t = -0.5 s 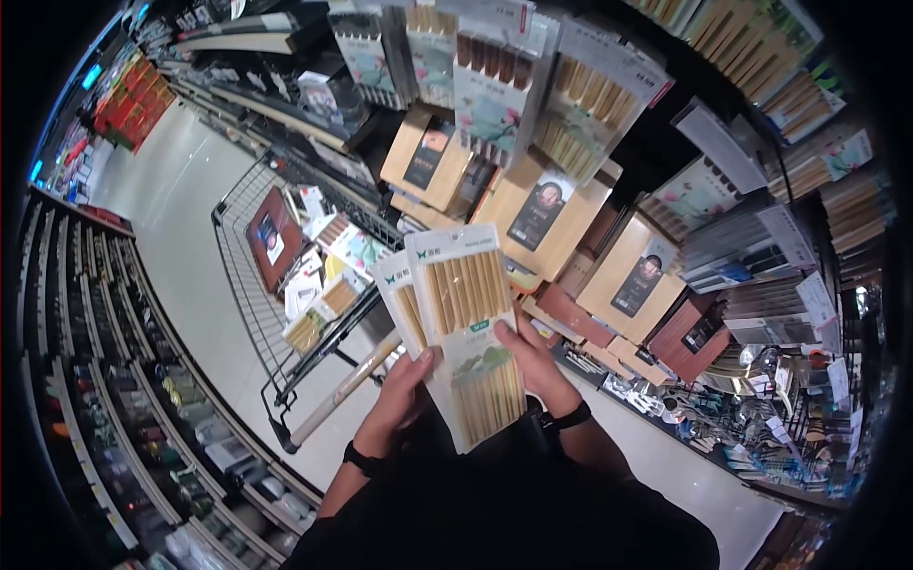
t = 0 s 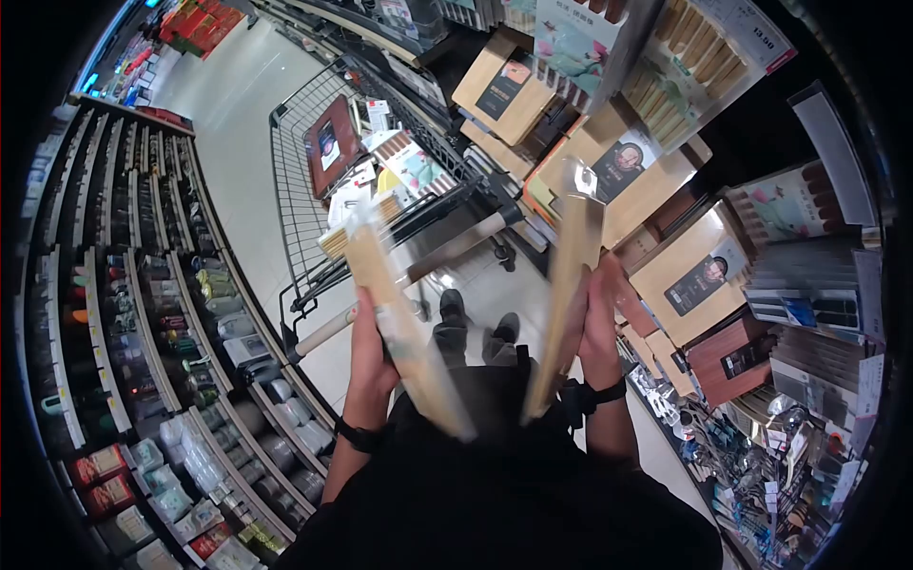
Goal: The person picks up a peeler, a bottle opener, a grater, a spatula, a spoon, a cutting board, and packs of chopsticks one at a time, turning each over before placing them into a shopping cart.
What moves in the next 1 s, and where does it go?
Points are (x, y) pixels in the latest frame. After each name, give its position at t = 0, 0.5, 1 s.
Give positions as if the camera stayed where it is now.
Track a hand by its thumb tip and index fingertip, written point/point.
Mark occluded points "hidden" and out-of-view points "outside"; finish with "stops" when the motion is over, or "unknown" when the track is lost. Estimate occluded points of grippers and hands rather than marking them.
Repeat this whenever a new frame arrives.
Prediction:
pack of bamboo chopsticks: (566, 296) (561, 335) (515, 283)
pack of bamboo chopsticks: (402, 325) (450, 328) (491, 293)
left hand: (385, 299)/(399, 296) (414, 273)/(443, 293) (479, 345)/(462, 287)
right hand: (595, 265)/(574, 256) (570, 295)/(539, 307) (506, 344)/(520, 295)

